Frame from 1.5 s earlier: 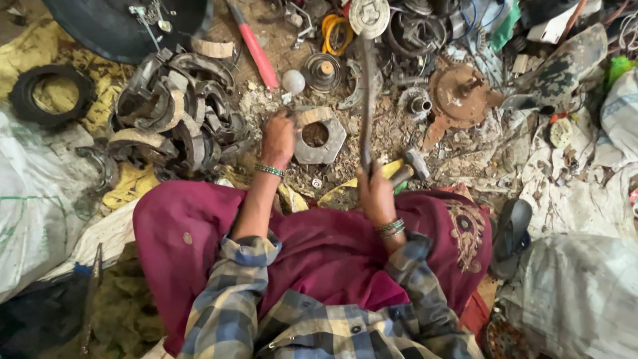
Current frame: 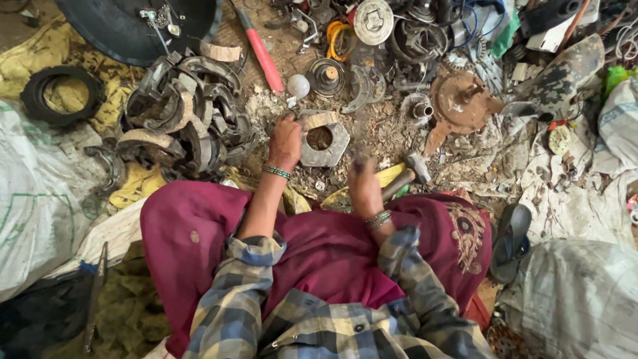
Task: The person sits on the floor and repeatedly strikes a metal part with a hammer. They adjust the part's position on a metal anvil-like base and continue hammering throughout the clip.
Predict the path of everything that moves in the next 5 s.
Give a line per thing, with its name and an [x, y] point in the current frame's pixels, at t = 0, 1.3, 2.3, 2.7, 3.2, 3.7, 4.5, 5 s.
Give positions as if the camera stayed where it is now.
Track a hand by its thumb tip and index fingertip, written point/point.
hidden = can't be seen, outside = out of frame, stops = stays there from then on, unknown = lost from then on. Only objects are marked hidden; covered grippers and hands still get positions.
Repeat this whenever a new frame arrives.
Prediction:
curved steel billhook blade: [363, 115] [349, 139] [437, 117] [398, 86] [346, 109] [349, 132] [400, 90] [365, 131]
right hand: [351, 170]/[358, 164] [346, 177]/[355, 172] [365, 169]/[375, 161] [378, 168]/[381, 170] [354, 178]/[364, 170] [346, 182]/[356, 177] [372, 170]/[375, 164] [357, 191]/[363, 189]

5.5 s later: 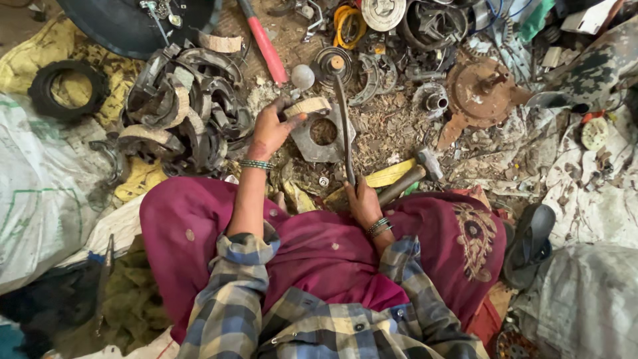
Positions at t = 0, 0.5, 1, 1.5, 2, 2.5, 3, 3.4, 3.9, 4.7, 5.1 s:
curved steel billhook blade: [345, 130] [347, 130] [350, 122] [340, 113] [344, 109] [341, 108] [346, 104] [322, 132] [331, 136] [410, 136] [393, 106]
brake shoe with tan lining: [306, 107] [296, 109] [296, 118] [298, 118] [297, 116] stops
left hand: [305, 117]/[292, 104] [277, 94]/[276, 114] [279, 104]/[277, 127] [282, 107]/[278, 124] [284, 108]/[276, 124] [280, 104]/[275, 121] [277, 102]/[274, 124] [277, 98]/[273, 118] stops
right hand: [347, 184]/[357, 177] [347, 184]/[356, 177] [347, 191]/[357, 176] [340, 192]/[347, 180] [340, 186]/[347, 181] [341, 191]/[348, 180] [344, 194]/[351, 183] [332, 195]/[343, 186] [337, 194]/[350, 184] [351, 184]/[356, 179] [355, 189]/[364, 181]

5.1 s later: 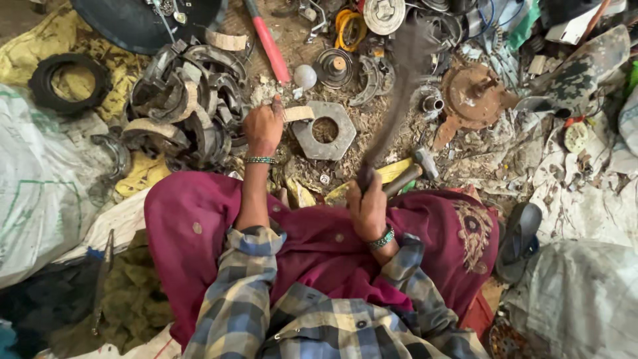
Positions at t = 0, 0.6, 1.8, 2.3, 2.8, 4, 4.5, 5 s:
curved steel billhook blade: [395, 108] [404, 142] [311, 129] [318, 132] [320, 127] [407, 144] [382, 148] [382, 148]
brake shoe with tan lining: [295, 114] [297, 115] [291, 118] [291, 116] [293, 118] [311, 120] [284, 89] [202, 49]
left hand: [278, 96]/[273, 118] [280, 98]/[274, 119] [279, 99]/[274, 119] [277, 97]/[272, 120] [278, 98]/[273, 120] [279, 111]/[296, 121] [263, 105]/[263, 119] [199, 68]/[180, 76]
right hand: [356, 187]/[365, 180] [349, 183]/[357, 174] [321, 184]/[331, 174] [325, 181]/[336, 174] [323, 180]/[337, 171] [368, 172]/[364, 177] [350, 174]/[361, 173] [343, 179]/[352, 170]

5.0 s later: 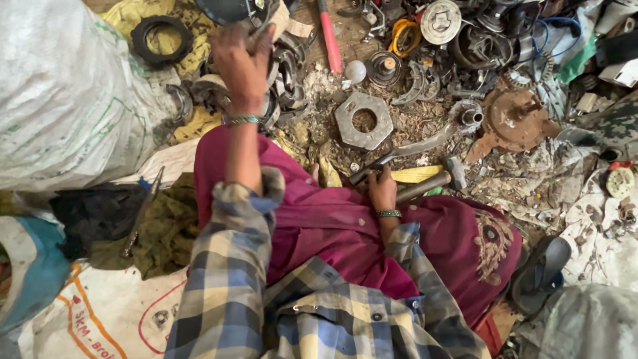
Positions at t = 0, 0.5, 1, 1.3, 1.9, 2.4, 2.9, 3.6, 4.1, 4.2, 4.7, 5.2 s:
brake shoe with tan lining: [276, 22] [273, 34] [262, 37] stops
bare grey metal brake shoe: [415, 86] [415, 86] [415, 86] [415, 86] [418, 91] [415, 128] [378, 157] [395, 149] [403, 142] [401, 130] [386, 115] [386, 111]
hammer with wooden handle: [444, 177] [444, 177] [444, 177] [444, 177] [444, 177] [444, 177] [444, 177] [452, 177] [445, 181] [445, 180] [451, 175] [484, 160]
left hand: [273, 25]/[255, 34] [266, 25]/[258, 15] [353, 75]/[351, 59] [364, 91]/[363, 75] [367, 95]/[366, 80] [369, 104]/[371, 87] [365, 149]/[376, 131] [372, 158]/[379, 152] [376, 158]/[388, 146] [371, 149]/[385, 136] [369, 147]/[374, 127] [368, 145]/[376, 125]
right hand: [371, 172]/[381, 166] [371, 173]/[380, 168] [369, 165]/[378, 161] [402, 132]/[407, 129] [428, 90]/[428, 95] [417, 148]/[430, 136] [422, 162]/[429, 148] [436, 181]/[433, 186] [422, 178]/[448, 191] [424, 179]/[441, 190] [437, 176]/[436, 177] [457, 171]/[469, 168]

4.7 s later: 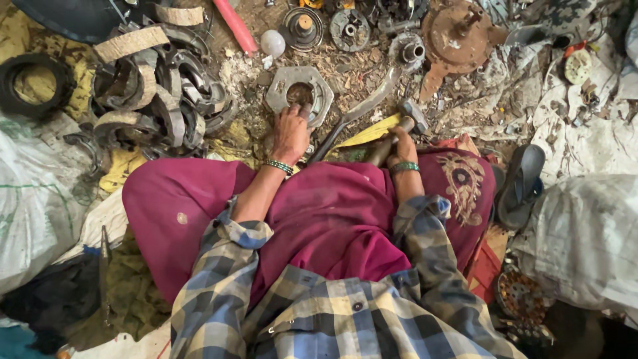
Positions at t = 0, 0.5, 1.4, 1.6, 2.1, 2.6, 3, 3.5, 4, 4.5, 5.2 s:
hammer with wooden handle: [405, 126] [424, 101] [325, 93] [367, 65] [333, 83] [327, 105] [405, 47] [355, 77] [335, 110] [368, 78] [382, 74]
left hand: [311, 127]/[308, 104] [308, 127]/[309, 102] [303, 125]/[305, 123] [305, 120]/[306, 123] [306, 119]/[307, 121] [304, 120]/[305, 122] [304, 120]/[306, 122] [306, 116]/[305, 121] [307, 122]/[308, 122] [312, 126]/[306, 120] [307, 124]/[309, 115]
right hand: [392, 129]/[391, 130] [406, 126]/[419, 117] [346, 138]/[369, 115] [389, 131]/[432, 111] [358, 137]/[376, 118] [340, 134]/[358, 115] [406, 119]/[452, 101] [370, 130]/[387, 113] [346, 143]/[361, 126] [379, 134]/[409, 121] [392, 142]/[426, 122]

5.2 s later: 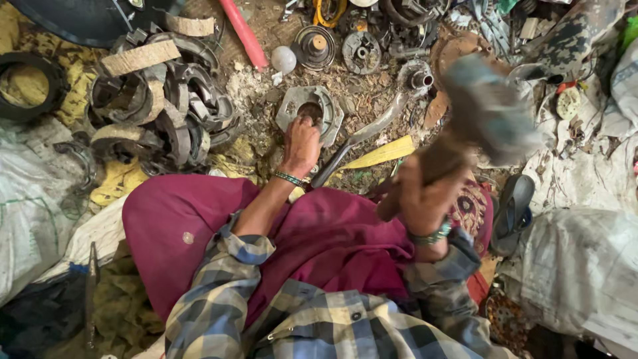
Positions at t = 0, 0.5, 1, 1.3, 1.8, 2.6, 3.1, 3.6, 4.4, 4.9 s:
hammer with wooden handle: [464, 135] [427, 120] [359, 139] [464, 134] [376, 136] [400, 131] [364, 148] [491, 154] [400, 144] [404, 147]
left hand: [316, 134]/[318, 125] [315, 131]/[318, 121] [312, 130]/[314, 129] [321, 124]/[321, 119] [314, 135]/[312, 131] [312, 128]/[317, 124] [308, 124]/[309, 122] [322, 131]/[325, 118] [320, 132]/[319, 126] [329, 133]/[324, 127]
right hand: [412, 167]/[446, 150] [402, 160]/[422, 145] [352, 163]/[369, 144] [418, 171]/[446, 151] [367, 172]/[384, 156] [383, 172]/[402, 154] [355, 174]/[373, 156] [424, 175]/[466, 161] [369, 164]/[389, 150] [391, 162]/[393, 160]

